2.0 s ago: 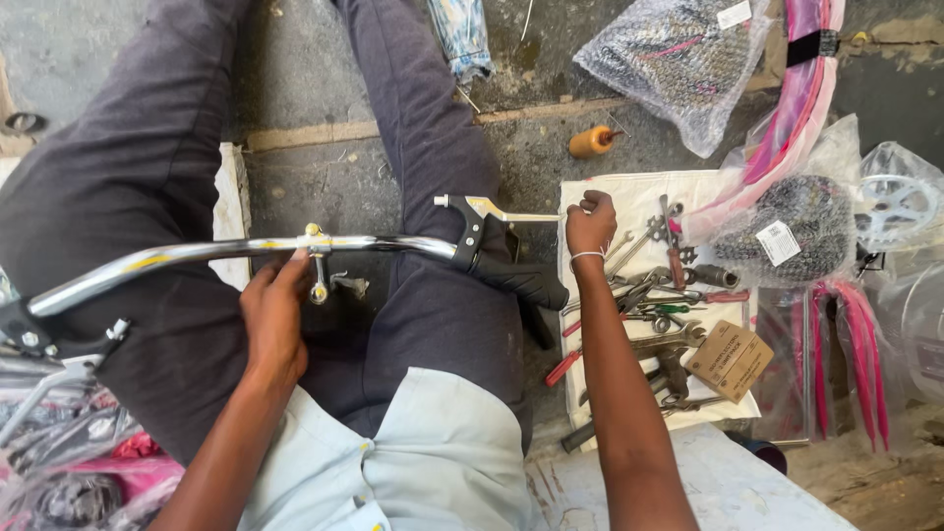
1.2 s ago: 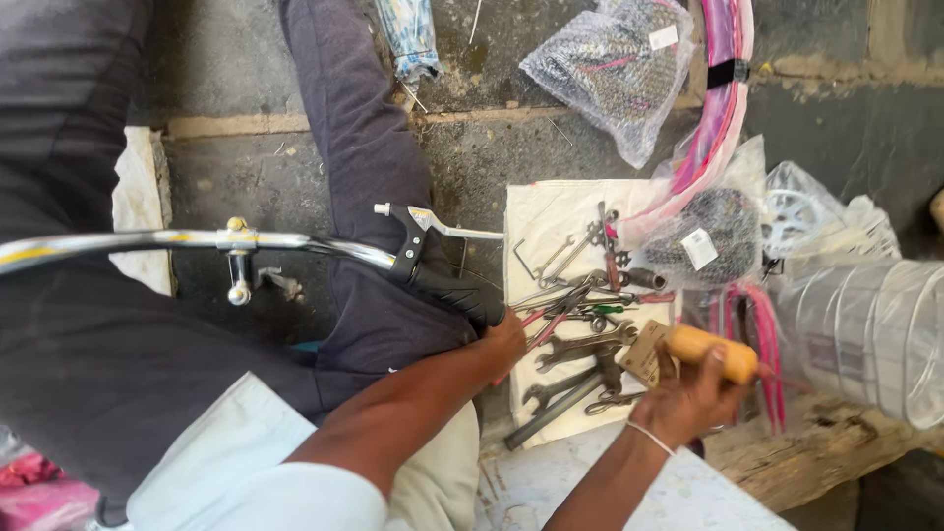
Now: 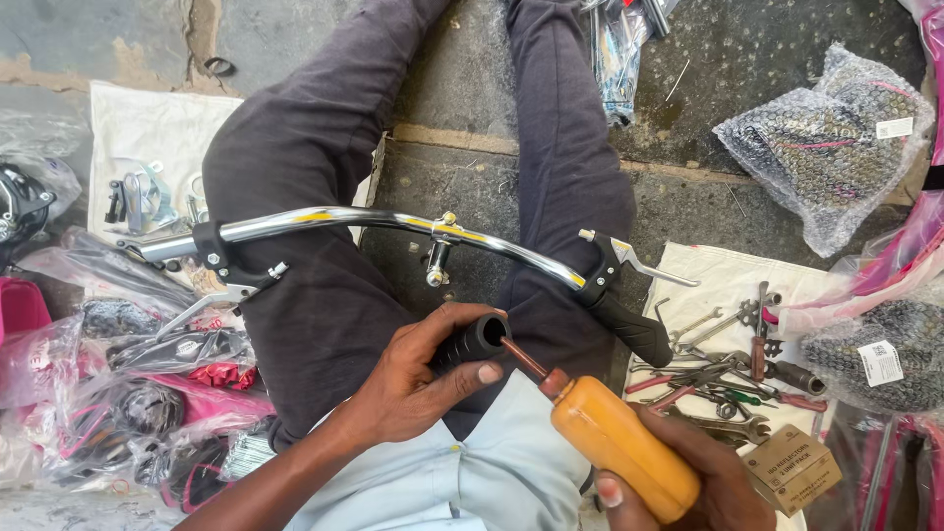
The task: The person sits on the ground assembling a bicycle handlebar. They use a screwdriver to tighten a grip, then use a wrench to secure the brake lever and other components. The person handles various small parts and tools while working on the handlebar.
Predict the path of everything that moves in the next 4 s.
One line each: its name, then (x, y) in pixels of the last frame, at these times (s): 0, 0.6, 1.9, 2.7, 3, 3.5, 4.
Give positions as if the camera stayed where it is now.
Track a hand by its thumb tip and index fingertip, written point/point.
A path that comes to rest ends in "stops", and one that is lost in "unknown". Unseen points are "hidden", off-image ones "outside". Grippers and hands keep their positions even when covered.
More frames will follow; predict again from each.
orange squeeze bottle with nozzle: (622, 445) (608, 444) (578, 430) (561, 420) (599, 400) (608, 422) (584, 429)
black rubber handlebar grip: (469, 341) (467, 343) (454, 346) (455, 348) (458, 332) (465, 340) (445, 359)
left hand: (497, 376)/(500, 322) (474, 370)/(486, 312) (445, 373)/(465, 326) (445, 362)/(472, 323) (453, 354)/(478, 303) (472, 376)/(497, 319) (447, 391)/(468, 357)
right hand: (613, 468)/(658, 419) (600, 466)/(640, 417) (567, 453)/(604, 400) (555, 443)/(588, 394) (630, 423)/(611, 377) (618, 452)/(636, 398) (578, 464)/(602, 410)

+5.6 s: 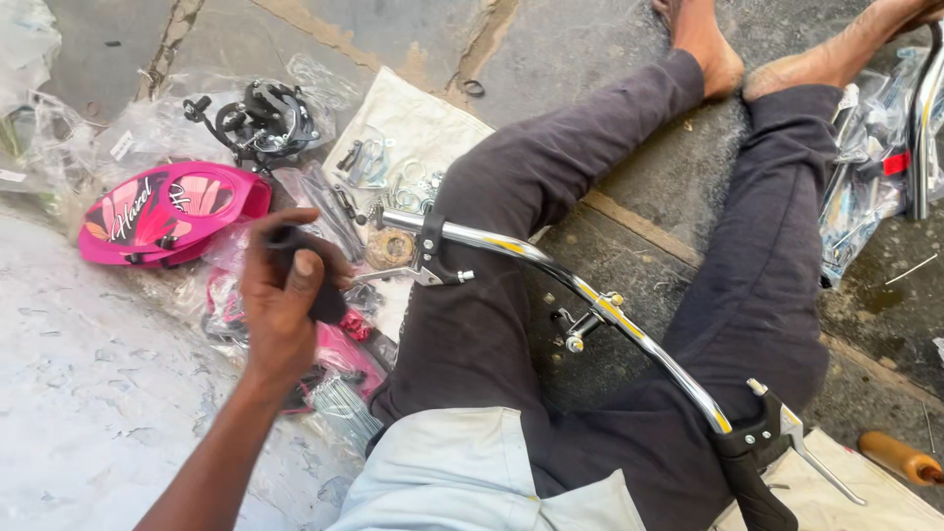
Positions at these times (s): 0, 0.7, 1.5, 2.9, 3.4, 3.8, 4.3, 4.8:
chrome bicycle handlebar: (608, 310) (586, 298) (590, 298) (616, 303) (617, 314) (640, 333) (720, 345) (789, 354)
black rubber handlebar grip: (307, 274) (352, 213) (368, 216) (366, 221) (363, 235) (379, 233) (356, 247) (353, 323)
silver brake lever with black clamp: (425, 270) (404, 259) (461, 182) (446, 179) (446, 234) stops
left hand: (320, 258)/(325, 229) (386, 211)/(391, 205) (401, 227)/(401, 213) (363, 222)/(362, 173) (296, 198)/(328, 201) (295, 189)/(334, 206) (380, 273)/(345, 225) (391, 359)/(371, 347)

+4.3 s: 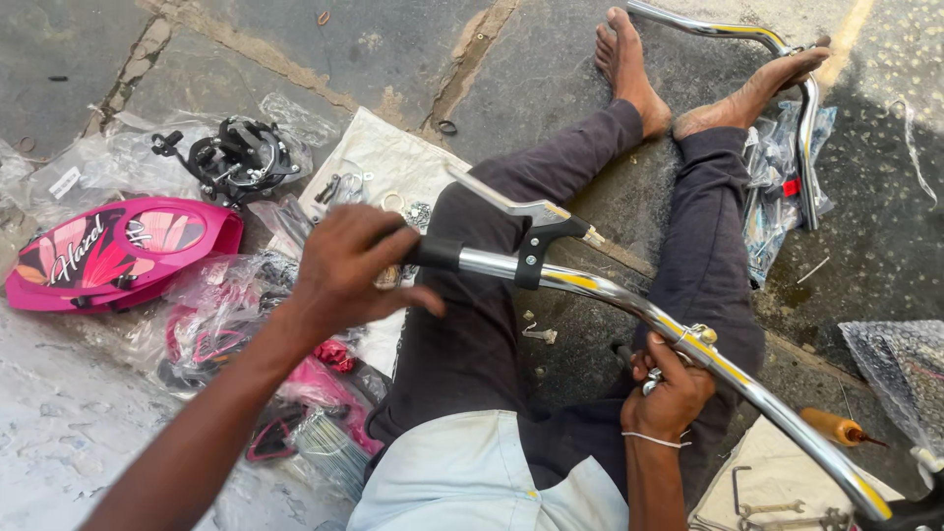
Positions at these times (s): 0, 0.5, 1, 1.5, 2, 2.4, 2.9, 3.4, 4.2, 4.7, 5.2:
chrome bicycle handlebar: (690, 344) (743, 347) (765, 361) (790, 367) (786, 388) (762, 391) (722, 386) (774, 380) (770, 391) (767, 385) (816, 404)
black rubber handlebar grip: (406, 248) (398, 319) (396, 295) (425, 311) (442, 327) (452, 285) (447, 292) (464, 291) (449, 275) (467, 301) (451, 378)
left hand: (428, 271)/(394, 228) (442, 349)/(408, 344) (436, 334)/(403, 281) (441, 339)/(434, 296) (462, 354)/(453, 311) (465, 304)/(455, 278) (460, 308)/(452, 281) (523, 326)/(528, 245) (507, 317)/(486, 253) (488, 349)/(459, 319) (468, 445)/(434, 408)
right hand: (655, 333)/(660, 330) (693, 341)/(704, 339) (726, 355)/(734, 346) (717, 367)/(727, 349) (703, 391)/(714, 382) (694, 381)/(707, 373) (661, 380)/(675, 370) (692, 376)/(706, 363) (692, 375)/(706, 364) (705, 386)/(715, 374) (737, 410)/(732, 389)

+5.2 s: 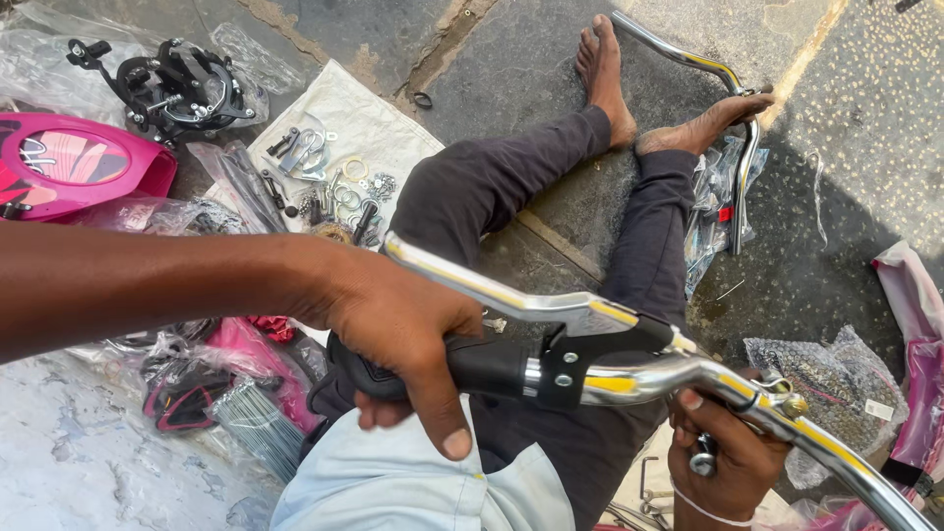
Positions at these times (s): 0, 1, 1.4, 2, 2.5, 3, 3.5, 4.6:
chrome bicycle handlebar: (773, 413) (741, 434) (723, 437) (706, 426) (693, 373) (609, 295) (565, 292) (551, 297)
black rubber handlebar grip: (435, 364) (473, 352) (501, 289) (478, 308) (456, 282) (419, 232) stops
left hand: (450, 434)/(412, 395) (463, 394)/(445, 373) (492, 304)/(496, 274) (457, 322)/(472, 308) (453, 333)/(437, 313) (441, 262)/(400, 233) (417, 249)/(396, 223) (393, 150)/(383, 156)
right hand: (688, 416)/(687, 397) (672, 445)/(662, 416) (652, 423)/(666, 418) (629, 420)/(640, 413) (638, 376)/(646, 368) (567, 301)/(571, 295) (527, 299)/(535, 294) (523, 302)/(527, 299)

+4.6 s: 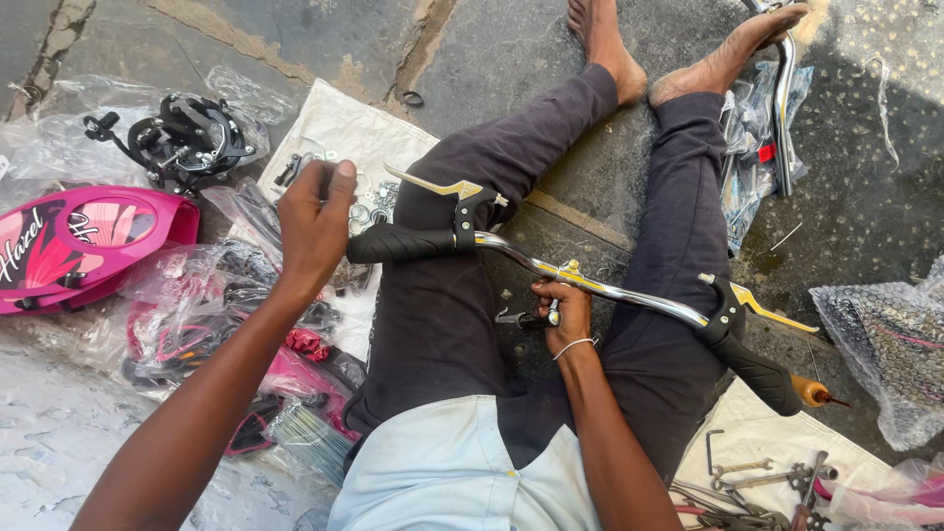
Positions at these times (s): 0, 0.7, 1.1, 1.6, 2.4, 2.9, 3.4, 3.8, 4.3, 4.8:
chrome bicycle handlebar: (568, 276) (589, 282) (585, 282) (581, 282) (559, 276) (566, 282) (565, 294) (560, 297) (563, 298) (568, 299)
black rubber handlebar grip: (400, 243) (402, 253) (400, 245) (394, 241) (380, 238) (388, 244) (396, 250) (391, 249) (408, 262) (408, 262)
left hand: (359, 171)/(353, 177) (407, 267)/(398, 239) (417, 269)/(396, 239) (417, 269)/(394, 224) (411, 264)/(364, 241) (396, 269)/(373, 244) (394, 269)/(383, 241) (387, 267)/(383, 247) (536, 316)/(527, 307) (583, 277)/(573, 310)
right hand: (540, 286)/(543, 282) (549, 289)/(558, 282) (547, 291)/(556, 283) (547, 291)/(555, 283) (550, 296)/(551, 292) (739, 398)/(760, 357) (729, 409)/(737, 390) (720, 409)/(733, 399) (729, 414)/(738, 402) (732, 427)/(738, 422)

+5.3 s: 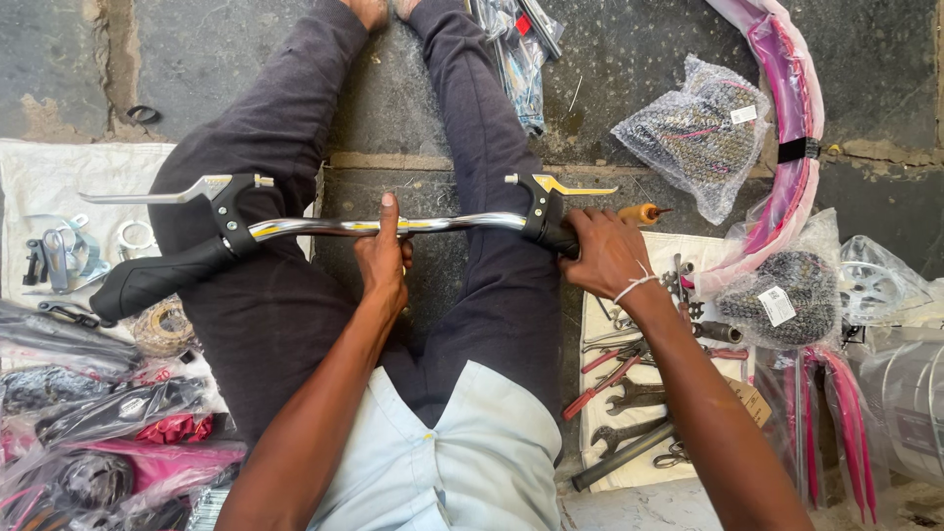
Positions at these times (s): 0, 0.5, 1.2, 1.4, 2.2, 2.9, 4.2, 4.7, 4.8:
chrome bicycle handlebar: (389, 226) (393, 230) (382, 231) (398, 230) (414, 233) (424, 231) (454, 233) stops
L-shaped Allen key: (602, 307) (602, 307) hidden hidden (246, 232) (252, 230) (281, 242) (207, 175) (205, 185)
left hand: (389, 197)/(404, 232) (392, 202)/(407, 234) (376, 205)/(393, 228) (392, 206)/(400, 210) (383, 225)/(396, 215) (386, 217)/(397, 207) (420, 222)/(431, 218) (430, 226)/(440, 237) (434, 218)/(443, 237)
right hand: (564, 259)/(573, 233) (565, 250)/(576, 249) (587, 296)/(601, 283) (582, 304)/(591, 289) (265, 233)/(261, 224) (272, 232)/(258, 222) (350, 276)/(282, 235) (220, 212)/(257, 174) (222, 201)/(222, 152)

